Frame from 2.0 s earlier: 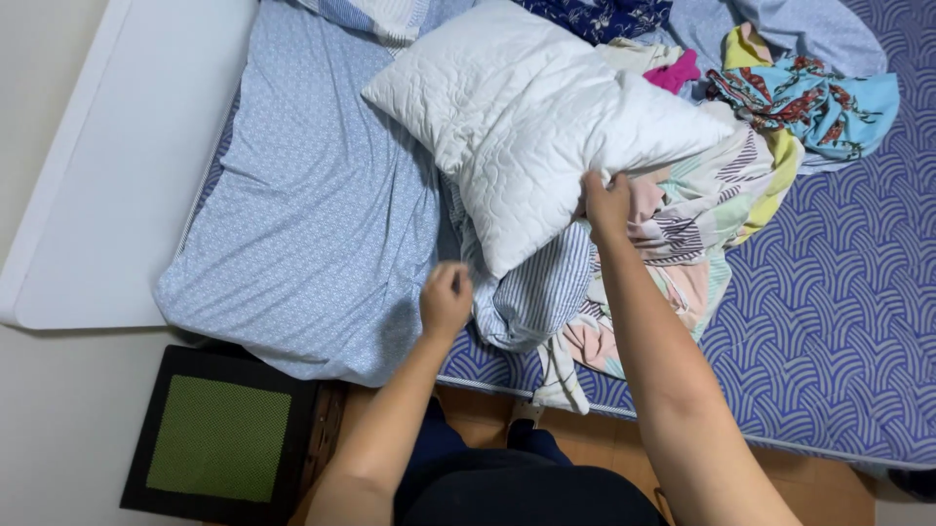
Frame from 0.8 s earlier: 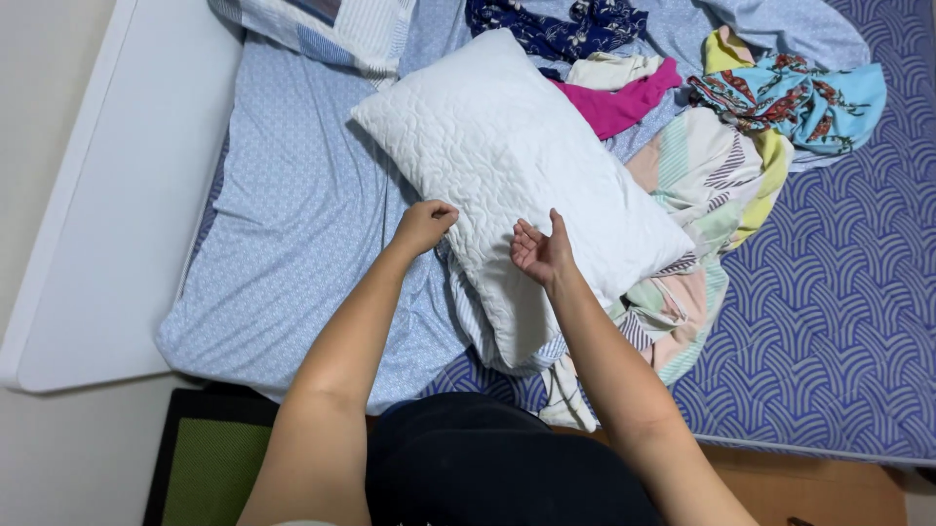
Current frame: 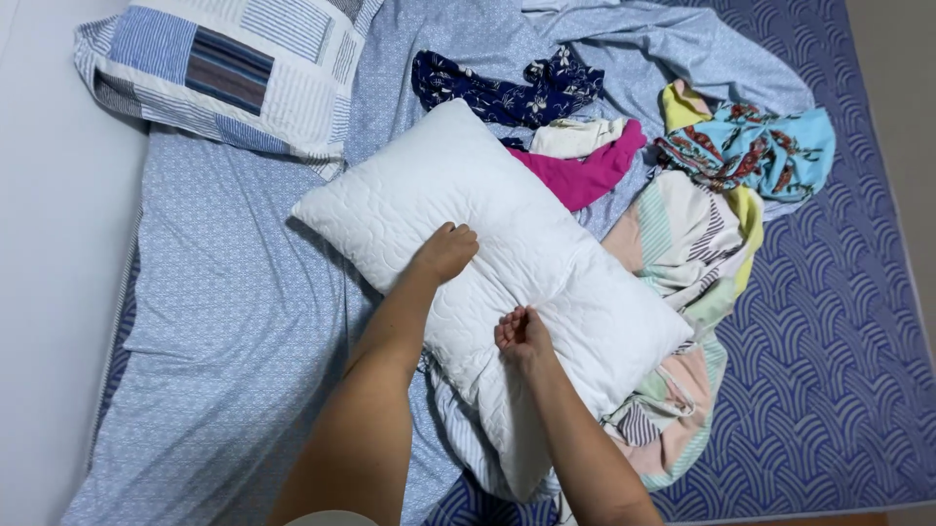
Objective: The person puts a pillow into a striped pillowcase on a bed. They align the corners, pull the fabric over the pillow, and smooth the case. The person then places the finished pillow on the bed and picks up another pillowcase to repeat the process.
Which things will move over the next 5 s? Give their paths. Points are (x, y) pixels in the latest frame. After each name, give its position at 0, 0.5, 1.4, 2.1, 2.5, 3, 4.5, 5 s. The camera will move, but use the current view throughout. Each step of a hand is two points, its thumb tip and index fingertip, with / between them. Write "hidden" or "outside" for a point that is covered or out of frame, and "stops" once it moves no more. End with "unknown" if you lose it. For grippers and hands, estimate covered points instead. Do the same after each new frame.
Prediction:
white quilted pillow: (490, 281) (496, 292) (475, 340) (502, 334) (357, 452) outside outside outside
left hand: (461, 252)/(466, 254) (458, 242)/(467, 239) (488, 385)/(427, 340) (394, 361)/(451, 372) outside/(296, 517) outside outside (284, 372)/(298, 367)
right hand: (531, 303)/(521, 313) (554, 299)/(545, 307) (528, 284)/(529, 327) (525, 370)/(529, 385) (387, 465)/(407, 486) outside outside (377, 347)/(364, 353)

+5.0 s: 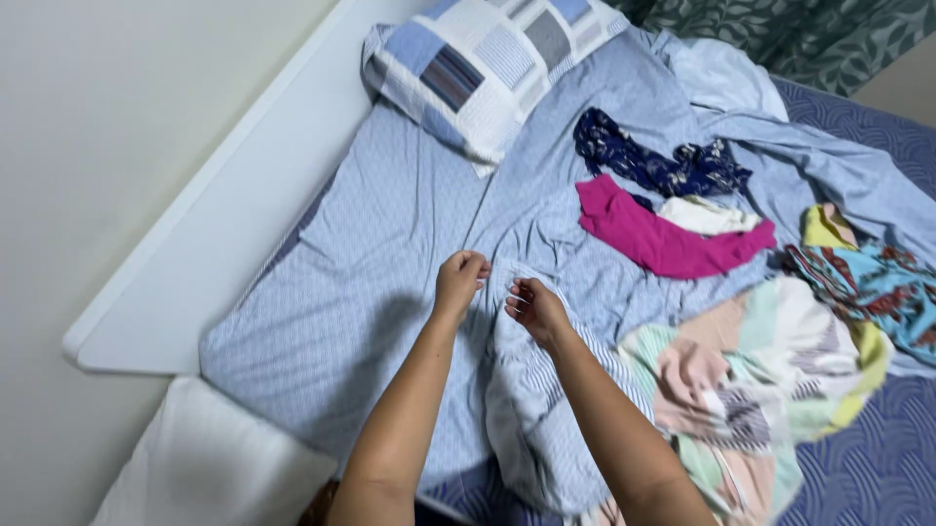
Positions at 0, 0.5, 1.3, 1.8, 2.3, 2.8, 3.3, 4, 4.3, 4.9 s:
patchwork pillowcase with blue striped back: (490, 61) (490, 61) (472, 64) (481, 105) (513, 215) (522, 254) (527, 257) (535, 255) (539, 245) (497, 267)
left hand: (480, 254)/(486, 258) (470, 200)/(474, 200) (467, 188)/(466, 187) (457, 189)/(466, 200) (512, 315)/(510, 299) (529, 388)/(512, 384) (515, 387)/(526, 363) (575, 370)/(568, 358) (532, 355)/(525, 345) (328, 339)/(331, 333)
right hand: (528, 281)/(516, 281) (508, 196)/(499, 195) (492, 174)/(486, 181) (510, 216)/(503, 225) (565, 352)/(564, 362) (562, 358)/(563, 356) (575, 366)/(581, 388) (578, 359)/(574, 366) (596, 315)/(582, 325) (559, 277)/(542, 272)

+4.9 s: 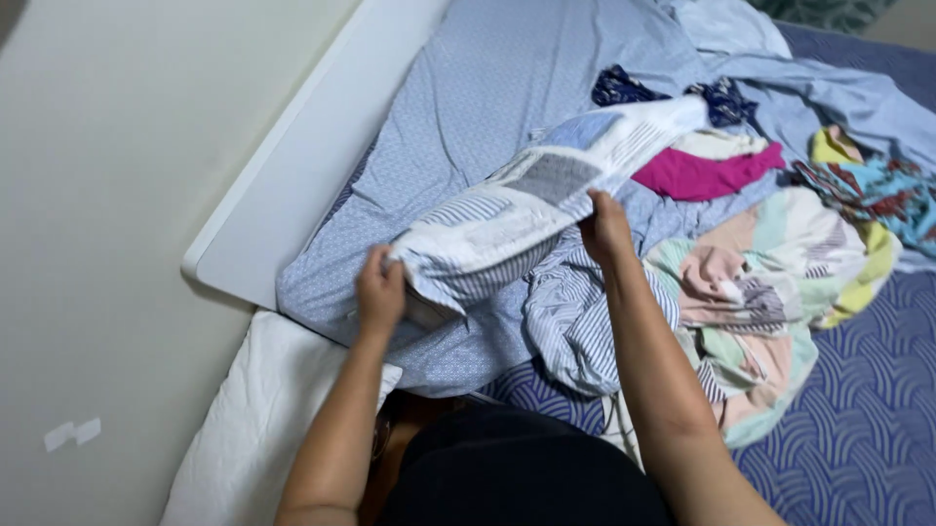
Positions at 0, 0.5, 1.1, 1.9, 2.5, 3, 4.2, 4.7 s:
white quilted pillow: hidden hidden (571, 243) (571, 243) (536, 256) (599, 240) (572, 239) (599, 228)
patchwork pillowcase with blue striped back: (534, 197) (579, 295) (552, 226) (574, 215) (541, 228) (613, 221) (579, 221) (592, 192)
left hand: (396, 261)/(398, 256) (435, 203)/(441, 212) (439, 258)/(438, 252) (648, 247)/(651, 247) (656, 248)/(654, 251) (660, 180)/(663, 184) (630, 210)/(631, 220) (720, 239)/(694, 181)
right hand: (593, 195)/(577, 194) (643, 211)/(629, 228) (506, 269)/(507, 264) (669, 242)/(665, 235) (680, 269)/(676, 280) (727, 293)/(745, 274) (726, 230)/(713, 240) (695, 220)/(676, 225)

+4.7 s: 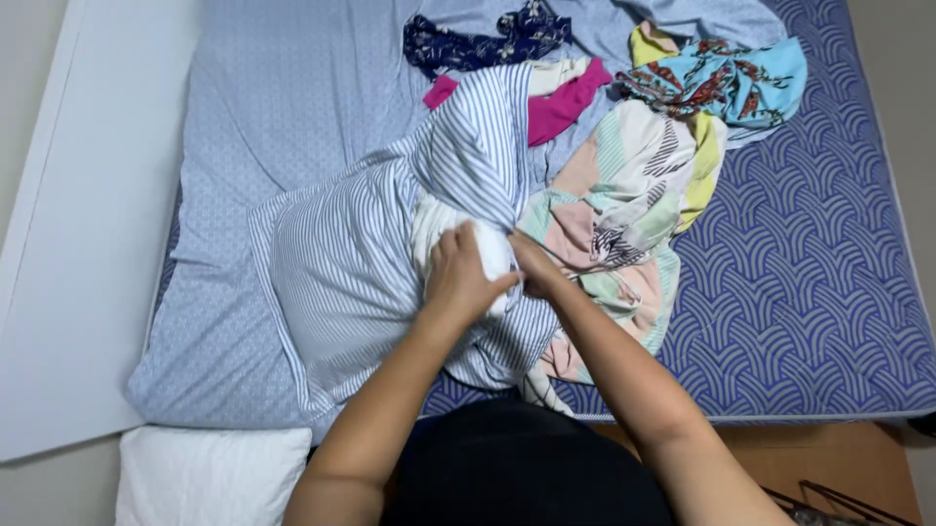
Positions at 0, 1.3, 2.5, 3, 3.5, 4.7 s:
white quilted pillow: (431, 256) (442, 302) (439, 269) (483, 257) (501, 264) (486, 322)
patchwork pillowcase with blue striped back: (383, 248) (374, 294) (354, 319) (370, 314) (361, 297) (351, 290)
left hand: (513, 274)/(464, 221) (486, 310)/(457, 260) (459, 234)/(429, 218) (458, 327)/(444, 344) (397, 348)/(383, 339) (388, 335)/(375, 317)
right hand: (502, 239)/(489, 244) (496, 180)/(499, 183) (484, 296)/(491, 267) (518, 303)/(530, 267) (609, 276)/(622, 253) (444, 356)/(449, 352)

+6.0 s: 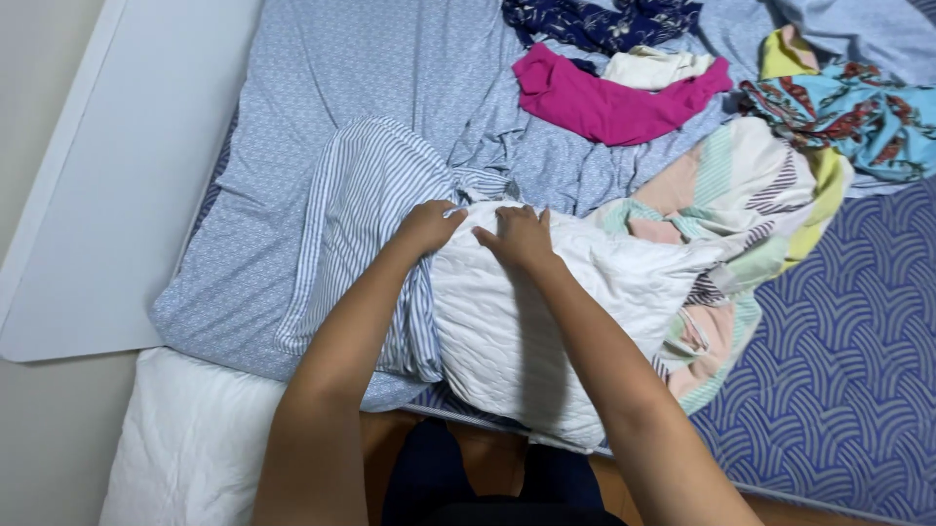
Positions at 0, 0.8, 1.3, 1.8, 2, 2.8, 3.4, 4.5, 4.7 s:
white quilted pillow: (534, 307) (556, 332) (562, 286) (592, 255) (599, 270) (564, 293) (572, 306) (537, 308) (526, 315)
patchwork pillowcase with blue striped back: (373, 241) (397, 230) (405, 205) (421, 200) (429, 205) (388, 216) (375, 223) (365, 192) (373, 234)
left hand: (466, 213)/(451, 209) (465, 197)/(473, 182) (453, 183)/(450, 162) (485, 287)/(467, 283) (474, 287)/(469, 278) (370, 266)/(373, 266) (379, 279)/(382, 282) (391, 188)/(388, 193) (376, 214)/(379, 213)
right hand: (480, 229)/(496, 206) (512, 266)/(517, 244) (543, 223)/(554, 206) (497, 312)/(506, 276) (509, 308)/(524, 266) (583, 352)/(581, 326) (411, 389)/(415, 332) (439, 223)/(447, 215) (492, 251)/(489, 243)

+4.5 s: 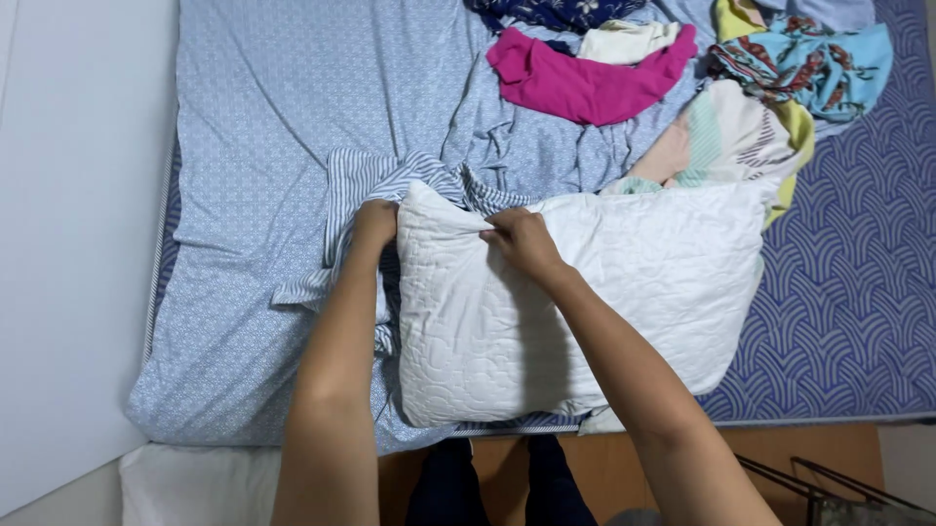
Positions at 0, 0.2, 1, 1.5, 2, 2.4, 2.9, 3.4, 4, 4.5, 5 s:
white quilted pillow: (578, 300) (571, 309) (566, 285) (547, 352) outside outside outside stops
patchwork pillowcase with blue striped back: (366, 212) (384, 256) stops
blue striped pillowcase: hidden hidden hidden hidden (548, 385) (548, 385) (548, 385) (548, 385) (548, 385) (548, 349) (643, 377)
left hand: (402, 204)/(396, 209) (415, 239)/(414, 237) (556, 329)/(547, 326) (514, 523)/(506, 524) outside outside outside outside (585, 513)/(579, 497) (598, 410)/(590, 397) (610, 400)/(616, 379)
right hand: (483, 236)/(489, 225) (552, 256)/(546, 248) (620, 293)/(613, 345) (566, 413)/(562, 424) outside outside outside outside (615, 386)/(608, 380) (593, 370)/(599, 361) (755, 379)/(730, 368)

